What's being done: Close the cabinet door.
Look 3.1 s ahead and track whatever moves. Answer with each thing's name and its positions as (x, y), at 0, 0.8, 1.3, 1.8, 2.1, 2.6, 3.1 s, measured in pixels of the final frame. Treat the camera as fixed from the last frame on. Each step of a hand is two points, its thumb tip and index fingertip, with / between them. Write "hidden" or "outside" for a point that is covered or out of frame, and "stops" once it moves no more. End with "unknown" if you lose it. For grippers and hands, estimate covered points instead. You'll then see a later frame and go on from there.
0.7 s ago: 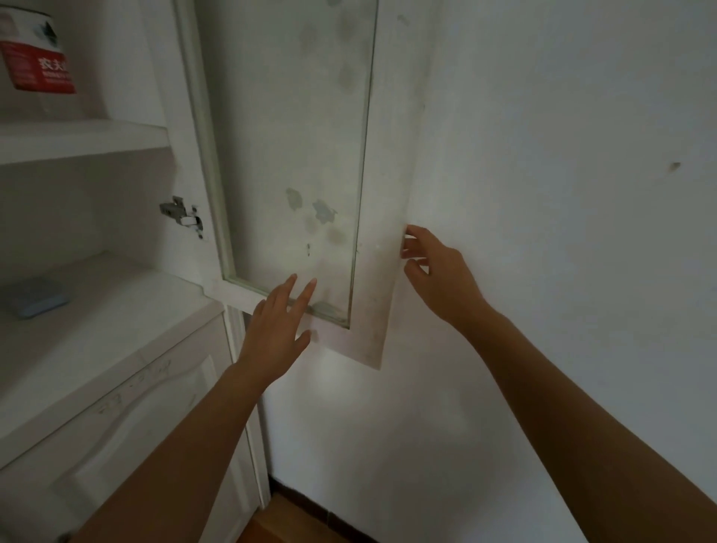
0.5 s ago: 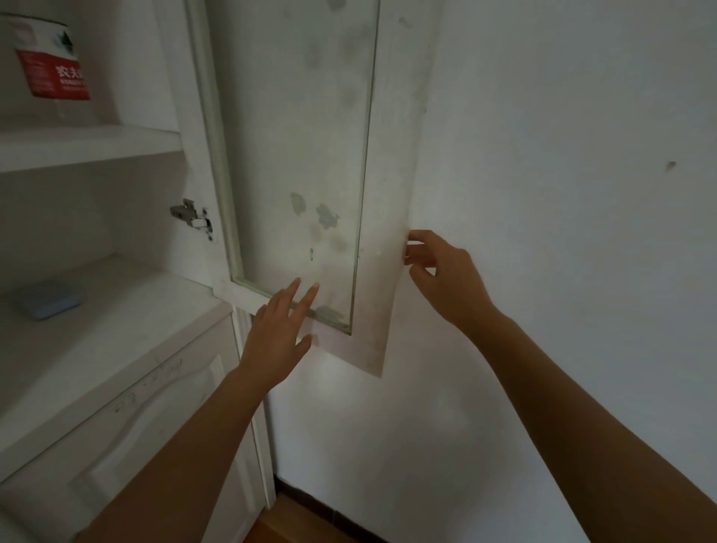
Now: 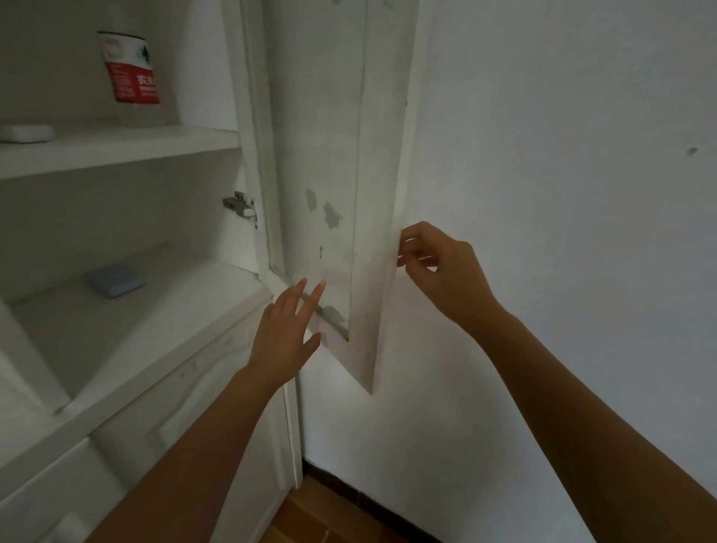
white glass-paneled cabinet door: (323, 174) (260, 188) (192, 187) (153, 168) (141, 157) (133, 163) (133, 162)
left hand: (321, 333)/(319, 278) (301, 375)/(262, 306) (197, 386)/(141, 324) (112, 377)/(85, 323) (61, 362)/(29, 311) (60, 357)/(27, 310) (47, 360)/(17, 315)
right hand: (406, 255)/(395, 244) (315, 269)/(288, 234) (236, 288)/(203, 233) (181, 297)/(139, 238) (161, 300)/(114, 245) (151, 306)/(110, 246) (142, 305)/(102, 243)

